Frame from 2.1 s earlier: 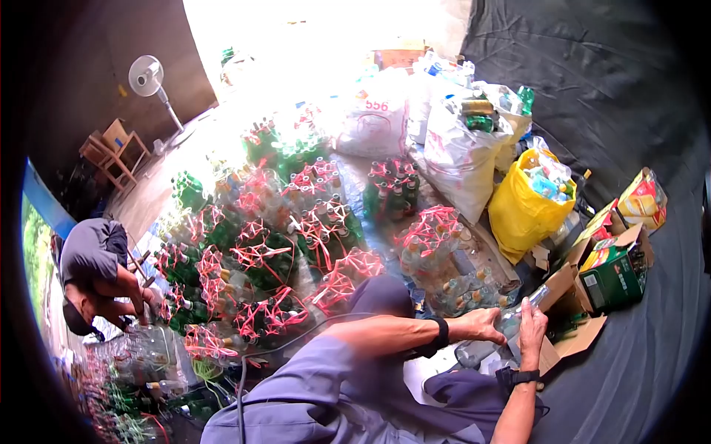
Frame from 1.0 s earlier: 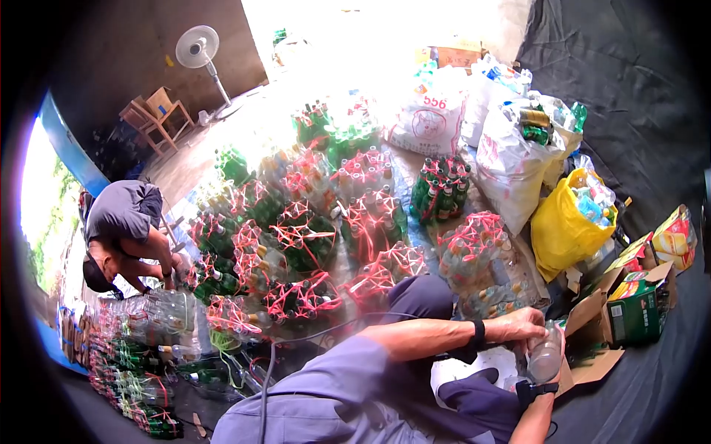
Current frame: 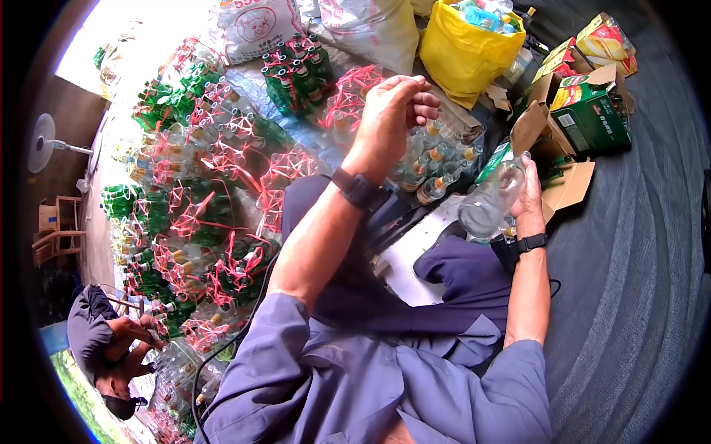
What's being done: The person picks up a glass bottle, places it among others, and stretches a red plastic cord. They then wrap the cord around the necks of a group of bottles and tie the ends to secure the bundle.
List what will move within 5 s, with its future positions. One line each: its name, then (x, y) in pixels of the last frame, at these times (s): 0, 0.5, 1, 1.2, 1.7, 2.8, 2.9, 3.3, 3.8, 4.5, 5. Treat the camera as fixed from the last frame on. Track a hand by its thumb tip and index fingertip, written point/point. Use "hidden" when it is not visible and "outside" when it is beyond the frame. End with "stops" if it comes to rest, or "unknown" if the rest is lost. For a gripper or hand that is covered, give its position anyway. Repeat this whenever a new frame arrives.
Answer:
clear glass bottle: (492, 200) (469, 189) (504, 189) (517, 191) (492, 210) (499, 217) (498, 216) (500, 219) (500, 226) (500, 226) hidden
left hand: (416, 78)/(426, 84) (405, 70)/(416, 76) (433, 86)/(441, 91) (444, 91)/(447, 95) (472, 108)/(472, 114) (456, 103)/(456, 109) (444, 99)/(446, 105) (431, 102)/(432, 107) (419, 104)/(419, 109) (405, 108)/(405, 113) (444, 94)/(445, 102)
right hand: (527, 153)/(514, 159) (491, 163)/(497, 181) (517, 174)/(526, 184) (531, 179)/(537, 187) (496, 204)/(503, 208) (493, 222)/(493, 232) (493, 222)/(492, 230) (501, 224)/(498, 222) (552, 202)/(544, 195) (487, 138)/(476, 133) (442, 162)/(452, 160)

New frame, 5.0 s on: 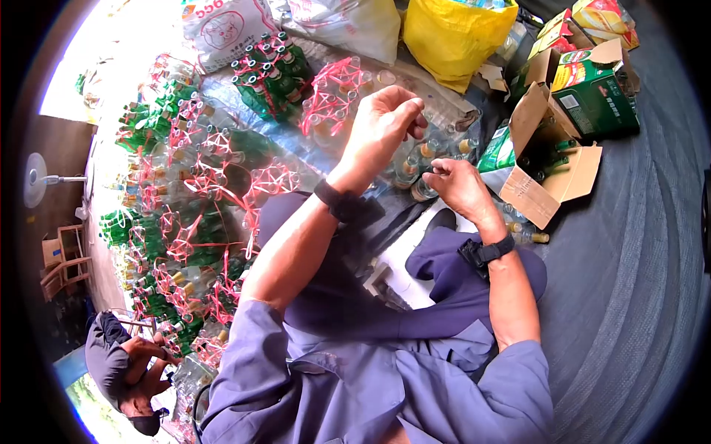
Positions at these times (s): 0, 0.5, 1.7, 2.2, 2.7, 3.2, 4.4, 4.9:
red plastic cord: hidden hidden (264, 303) (264, 303) (269, 299) (266, 298) (286, 279) (294, 293)
left hand: (422, 98)/(425, 105) (463, 120)/(463, 128) (284, 156)/(287, 156) (265, 240)/(238, 223) (266, 231)/(246, 220) (264, 229)/(247, 219) (322, 295)/(320, 292) (309, 341)/(309, 340)
right hand: (429, 172)/(441, 167) (413, 197)/(416, 179) (406, 212)/(411, 193) (397, 214)/(404, 199) (397, 212)/(404, 198) (394, 216)/(401, 202) (400, 215)/(398, 198) (393, 212)/(394, 200)

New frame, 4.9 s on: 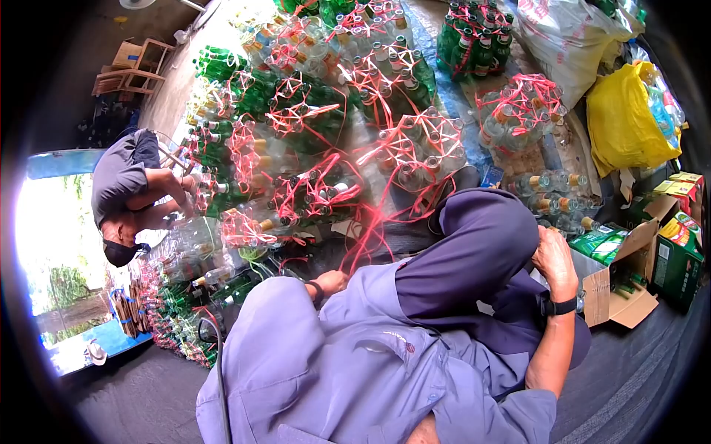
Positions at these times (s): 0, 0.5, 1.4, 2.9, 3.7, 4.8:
red plastic cord: (367, 233) (370, 224) (379, 222) (366, 232) hidden hidden
left hand: (347, 284)/(347, 282) (352, 255)/(350, 244) (379, 170)/(383, 173) (339, 290)/(338, 286) (468, 154)/(477, 150) (611, 112)/(608, 117)
right hand: (532, 237)/(537, 228) (534, 237)/(535, 234) (534, 236)/(533, 235) (525, 243)/(534, 232) (590, 245)/(598, 237) (561, 213)/(571, 210)

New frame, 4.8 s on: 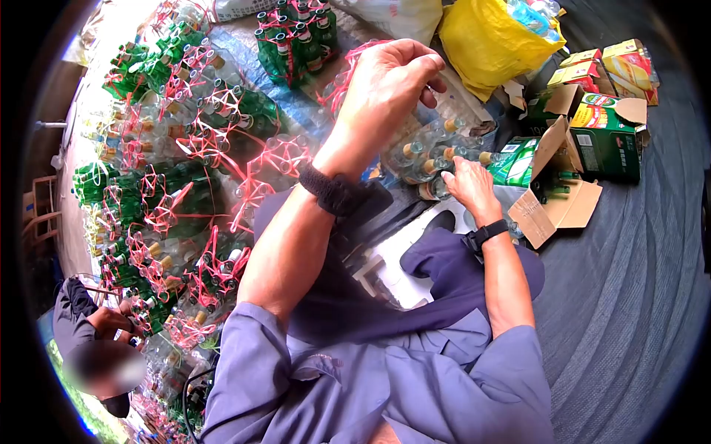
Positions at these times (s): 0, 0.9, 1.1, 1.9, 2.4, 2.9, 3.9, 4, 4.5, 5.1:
clear bottle with gold neck: (422, 169) (419, 176) (413, 182) (393, 180) (378, 173) stops
left hand: (443, 57)/(444, 64) (433, 47)/(436, 54) (421, 41)/(425, 49) unknown
right hand: (447, 172)/(457, 163) (428, 168)/(436, 173) (420, 179)/(428, 182) (395, 177)/(403, 184) (382, 175)/(391, 176) (380, 169)/(391, 173) (376, 171)/(388, 172) (383, 172)/(392, 172) (411, 146)/(420, 145) (403, 150)/(410, 154)

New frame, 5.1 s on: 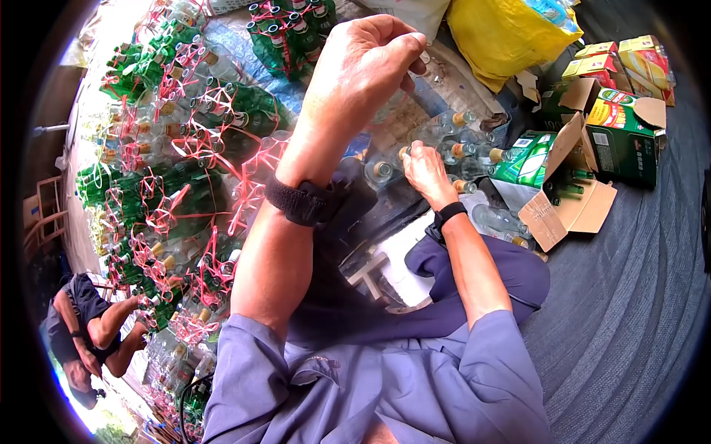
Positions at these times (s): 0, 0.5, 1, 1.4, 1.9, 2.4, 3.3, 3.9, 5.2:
clear bottle with gold neck: (453, 151) (453, 151) (435, 153) (431, 158) stops
clear bottle with orange label: (459, 186) (459, 186) (459, 186) (459, 186) (459, 186) (459, 186) (459, 186) (459, 186) (417, 230)
left hand: (426, 35)/(425, 46) (430, 36)/(431, 48) (431, 41)/(432, 55) (435, 45)/(433, 56) (445, 48)/(441, 58) (447, 53)/(441, 57) (446, 58)/(441, 62) (453, 63)/(447, 65) (435, 100)/(426, 100)
right hand: (406, 148)/(414, 152) (408, 151)/(416, 150) (439, 133)/(448, 140) (437, 130)/(446, 126) (428, 138)/(435, 143) (431, 137)/(440, 133) (459, 112)/(466, 115) (465, 105)/(472, 105) (426, 209)/(441, 208)

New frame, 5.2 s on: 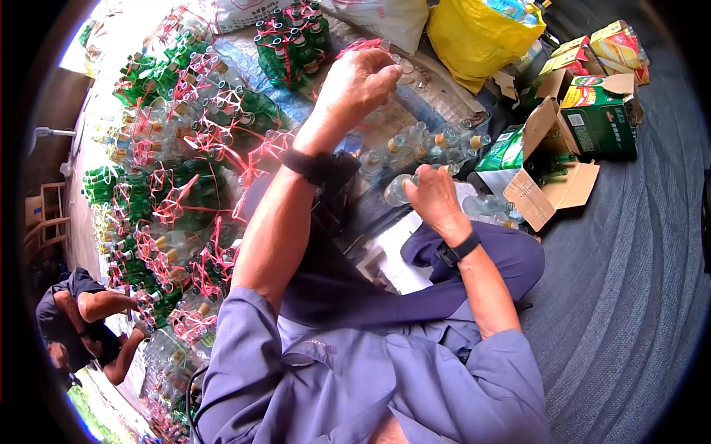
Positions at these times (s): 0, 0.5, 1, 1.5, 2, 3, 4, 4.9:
clear bottle with orange label: (402, 190) (387, 185) (385, 179) stops
clear bottle with gold neck: (435, 154) (435, 154) (435, 154) (435, 154) (435, 154) (428, 145) (417, 153) (409, 163)
left hand: (400, 67)/(396, 72) (400, 66)/(395, 70) (402, 70)/(397, 75) (407, 79)/(401, 79) (415, 76)/(408, 77) (426, 78)/(417, 76) (440, 82)/(429, 79) (440, 87)/(430, 83)
right hand: (410, 176)/(423, 175) (395, 175)/(403, 174) (390, 175)/(399, 174) (399, 179)/(405, 172) (441, 161)/(451, 165) (440, 136)/(447, 136) (429, 144)/(437, 150) (426, 158)/(426, 156)

